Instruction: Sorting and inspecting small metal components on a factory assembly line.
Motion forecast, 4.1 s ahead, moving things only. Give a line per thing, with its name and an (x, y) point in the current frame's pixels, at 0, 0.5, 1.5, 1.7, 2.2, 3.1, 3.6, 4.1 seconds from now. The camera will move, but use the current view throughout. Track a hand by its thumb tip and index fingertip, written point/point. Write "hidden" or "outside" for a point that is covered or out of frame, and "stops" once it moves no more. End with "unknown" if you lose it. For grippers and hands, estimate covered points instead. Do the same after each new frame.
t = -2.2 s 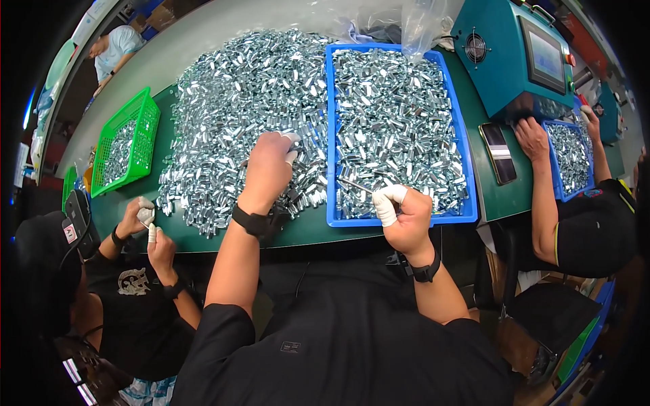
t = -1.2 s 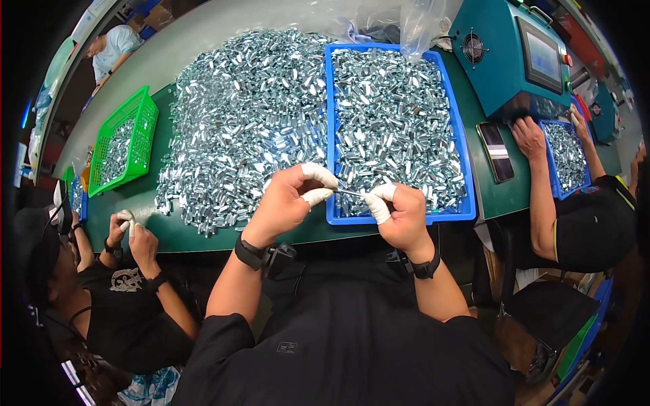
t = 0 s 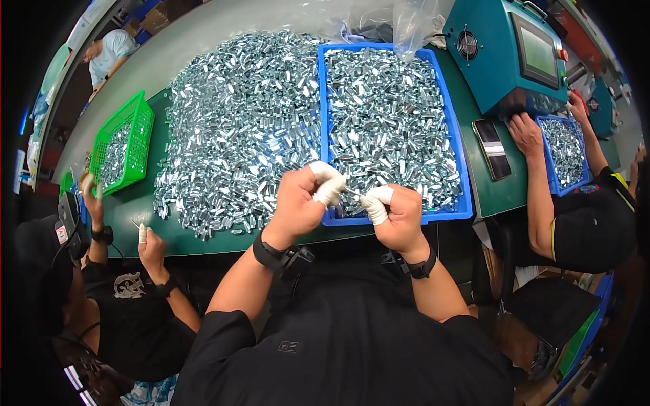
small silver metal sleeve: hidden hidden (327, 178) (339, 189) (354, 199) hidden hidden hidden
small silver metal sleeve: hidden hidden hidden hidden hidden hidden (327, 178) (348, 196)
left hand: (336, 186)/(339, 182) (297, 155)/(305, 144) (319, 178)/(321, 166) (335, 189)/(336, 185) (351, 202)/(348, 197) (293, 151)/(295, 138) (316, 182)/(320, 172) (343, 196)/(347, 192)

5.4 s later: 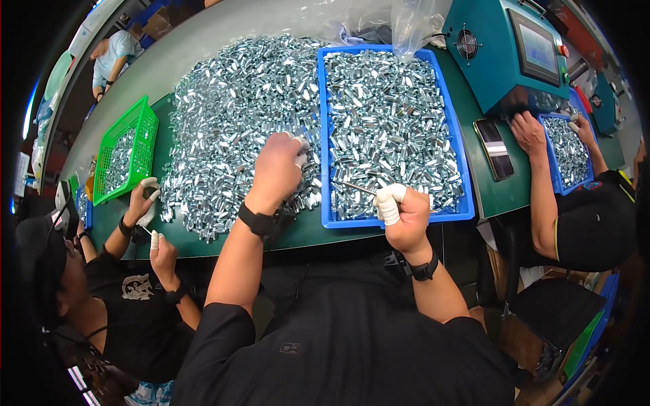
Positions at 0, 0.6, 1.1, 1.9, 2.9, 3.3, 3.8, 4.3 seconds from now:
thin metal rod tool: (356, 188) (354, 186) (352, 197) (366, 198) (371, 186) (357, 191) (359, 196) (367, 199)
small silver metal sleeve: hidden (334, 179) (341, 193) (357, 197) hidden hidden hidden hidden
small silver metal sleeve: hidden hidden hidden hidden hidden (333, 189) (346, 193) (361, 197)
left hand: (297, 159)/(303, 148) (322, 190)/(332, 179) (332, 194)/(340, 186) (355, 197)/(358, 194) (281, 173)/(278, 163) (326, 189)/(329, 179) (344, 189)/(345, 192) (357, 200)/(358, 192)
right hand: (380, 191)/(376, 201) (372, 192)/(371, 201) (360, 200)/(363, 202) (372, 195)/(374, 204) (390, 189)/(383, 198) (373, 192)/(374, 196) (368, 196)/(369, 199) (369, 193)/(369, 200)

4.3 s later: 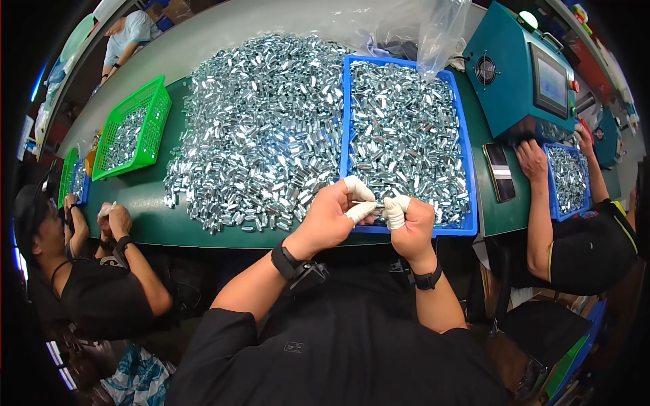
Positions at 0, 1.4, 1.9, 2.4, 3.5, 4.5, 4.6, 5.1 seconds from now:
thin metal rod tool: (381, 206) (378, 197) (372, 199) (371, 205) (372, 201) (367, 202) (368, 204) (381, 204)
small silver metal sleeve: (375, 204) (359, 182) hidden hidden hidden hidden hidden hidden
small silver metal sleeve: hidden hidden hidden hidden hidden (349, 198) (357, 201) (376, 201)
left hand: (370, 207)/(372, 198) (345, 175)/(349, 156) (296, 162)/(301, 152) (352, 203)/(365, 192) (344, 167)/(346, 154) (345, 199)/(352, 188) (352, 201)/(357, 191) (371, 208)/(374, 196)
right hand: (383, 201)/(382, 207) (399, 199)/(395, 209) (393, 201)/(390, 211) (381, 204)/(382, 208) (394, 203)/(391, 211) (382, 200)/(383, 208) stops

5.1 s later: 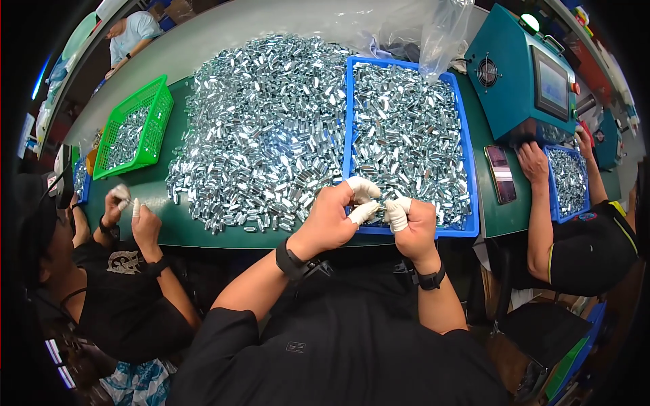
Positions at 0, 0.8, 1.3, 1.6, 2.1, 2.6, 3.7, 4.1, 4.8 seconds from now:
thin metal rod tool: (383, 205) (376, 197) (372, 196) (371, 195) (371, 197) (367, 204) (379, 197) (373, 199) (371, 199)
small silver metal sleeve: hidden hidden hidden hidden (345, 187) (353, 200) hidden hidden hidden
left hand: (373, 209)/(376, 197) (319, 184)/(325, 169) (322, 182)/(324, 172) (321, 176)/(325, 165) (340, 190)/(343, 181) (345, 202)/(352, 192) (345, 170)/(347, 160) (313, 177)/(318, 164) (331, 173)/(336, 169)

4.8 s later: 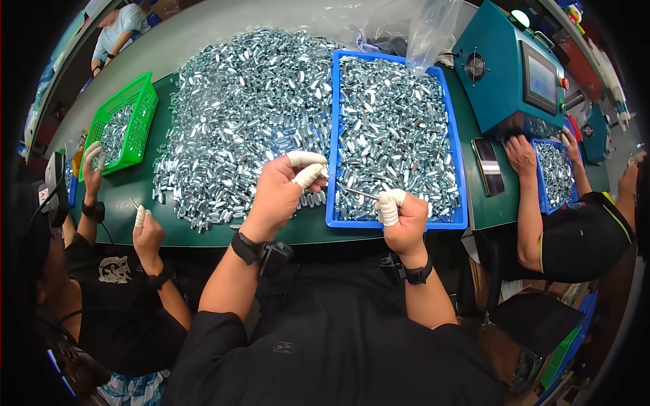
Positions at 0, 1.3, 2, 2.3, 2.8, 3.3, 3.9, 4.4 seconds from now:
thin metal rod tool: (359, 193) (369, 198) (375, 189) (364, 190) (363, 190) (360, 193) (366, 200) (366, 203)
small silver metal sleeve: (324, 175) (361, 196) (355, 163) hidden hidden hidden hidden hidden
small silver metal sleeve: hidden hidden hidden hidden hidden (340, 182) (360, 198) (361, 202)
left hand: (318, 168)/(323, 164) (362, 202)/(361, 195) (349, 177)/(353, 166) (300, 152)/(305, 135) (301, 161)/(304, 150) (334, 187)/(334, 174) (357, 200)/(352, 203) (360, 202)/(360, 200)
right hand: (378, 195)/(376, 202) (369, 198)/(370, 203) (393, 195)/(387, 205) (384, 197)/(382, 203) (381, 196)/(381, 202) (379, 194)/(378, 200) (370, 197)/(372, 202) (369, 199)/(370, 204)

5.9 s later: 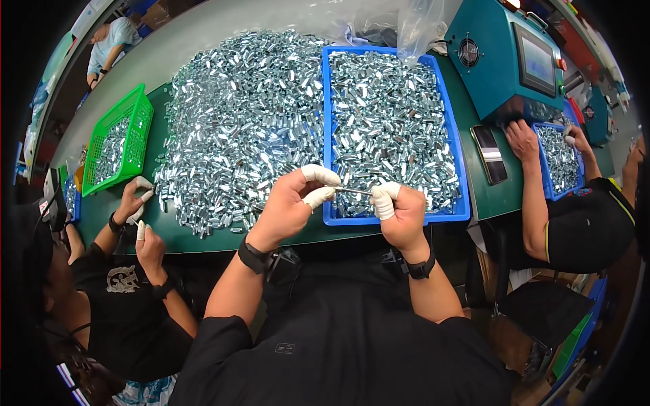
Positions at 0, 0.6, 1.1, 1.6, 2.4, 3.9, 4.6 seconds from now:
thin metal rod tool: (355, 191) (362, 200) (355, 187) (352, 189) (354, 188) (368, 198) (367, 188)
small silver metal sleeve: (336, 188) (355, 199) hidden hidden hidden hidden hidden
small silver metal sleeve: hidden hidden hidden hidden hidden (361, 197) (338, 176)
left hand: (329, 192)/(334, 183) (355, 204)/(356, 190) (316, 161)/(315, 145) (305, 161)/(309, 144) (313, 163)/(312, 150) (359, 203)/(361, 197) (339, 180)/(341, 179)
right hand: (375, 189)/(374, 195) (362, 200)/(368, 204) (380, 189)/(378, 198) (375, 190)/(374, 198) (375, 189)/(375, 198) (369, 194)/(371, 201) (385, 190)/(383, 201)

